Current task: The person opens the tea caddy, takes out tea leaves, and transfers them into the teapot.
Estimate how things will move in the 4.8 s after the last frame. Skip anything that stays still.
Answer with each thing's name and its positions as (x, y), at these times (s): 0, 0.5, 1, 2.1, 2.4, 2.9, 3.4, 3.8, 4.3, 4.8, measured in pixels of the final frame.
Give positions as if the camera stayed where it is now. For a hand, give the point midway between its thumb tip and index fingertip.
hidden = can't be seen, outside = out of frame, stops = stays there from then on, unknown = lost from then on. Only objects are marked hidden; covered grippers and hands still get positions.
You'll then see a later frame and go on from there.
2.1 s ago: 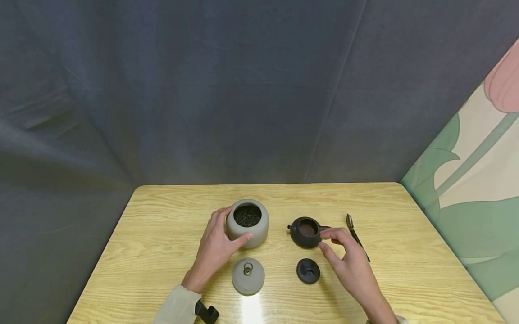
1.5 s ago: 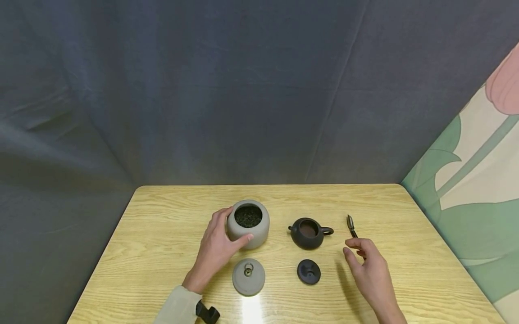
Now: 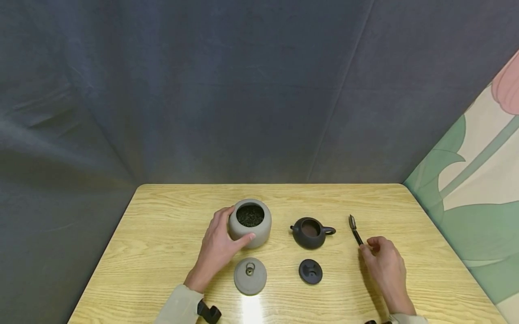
right hand: (371, 245) (370, 249) (370, 250) (375, 248) (378, 247) (383, 241) (384, 240) (384, 238) (383, 233) (383, 231)

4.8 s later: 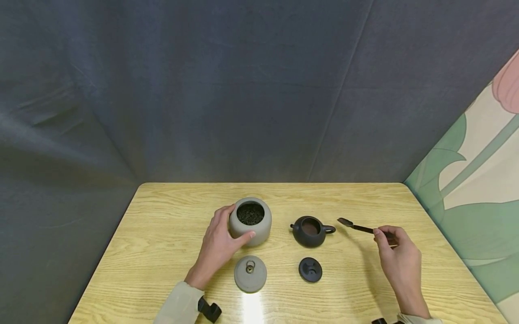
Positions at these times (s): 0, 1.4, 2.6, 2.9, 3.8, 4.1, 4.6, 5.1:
dark wooden tea scoop: (365, 229) (355, 222) (327, 210) (315, 208) (303, 209) (299, 208) (290, 210) (283, 210)
right hand: (383, 230) (374, 222) (345, 211) (333, 208) (320, 210) (316, 210) (305, 210) (298, 209)

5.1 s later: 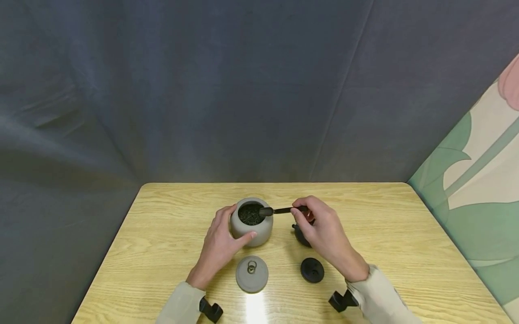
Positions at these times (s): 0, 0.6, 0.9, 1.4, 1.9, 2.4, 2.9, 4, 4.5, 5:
dark wooden tea scoop: (284, 211) (274, 210) (271, 208) (265, 208) (259, 209) stops
right hand: (298, 209) (286, 208) (280, 207) (272, 210) (268, 211) (267, 209) (269, 206) (267, 209) stops

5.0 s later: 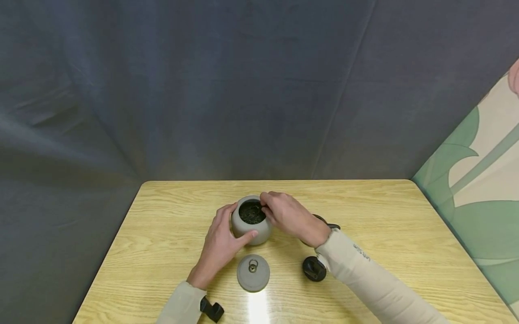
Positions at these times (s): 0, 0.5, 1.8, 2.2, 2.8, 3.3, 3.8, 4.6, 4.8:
right hand: (269, 210) (267, 214) (267, 216) (268, 216) (271, 214) (274, 211) (277, 205) stops

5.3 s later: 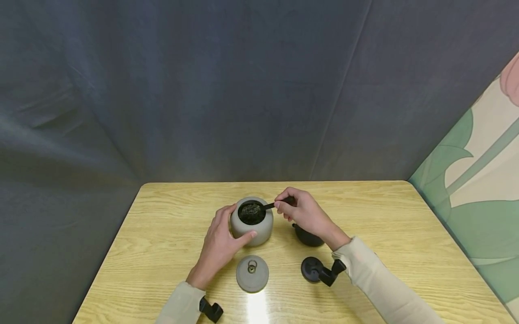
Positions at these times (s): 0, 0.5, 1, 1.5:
dark wooden tea scoop: (270, 206) (273, 203) (278, 201) (284, 199)
scoopful of tea leaves: (252, 210) (254, 208) (258, 203) (264, 200)
right hand: (281, 204) (285, 202) (290, 200) (297, 199)

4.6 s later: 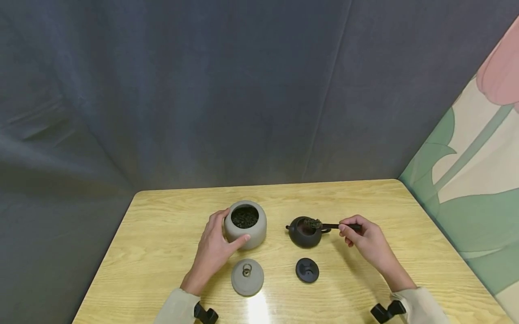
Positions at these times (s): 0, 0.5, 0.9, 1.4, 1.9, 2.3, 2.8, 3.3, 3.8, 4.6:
dark wooden tea scoop: (332, 226) (330, 228) (327, 227) (323, 226) (321, 227) (321, 225) (321, 225) (331, 221) (326, 216) (303, 208)
right hand: (346, 225) (343, 227) (339, 226) (333, 226) (331, 227) (330, 227) (331, 228) (342, 224) (337, 219) (315, 209)

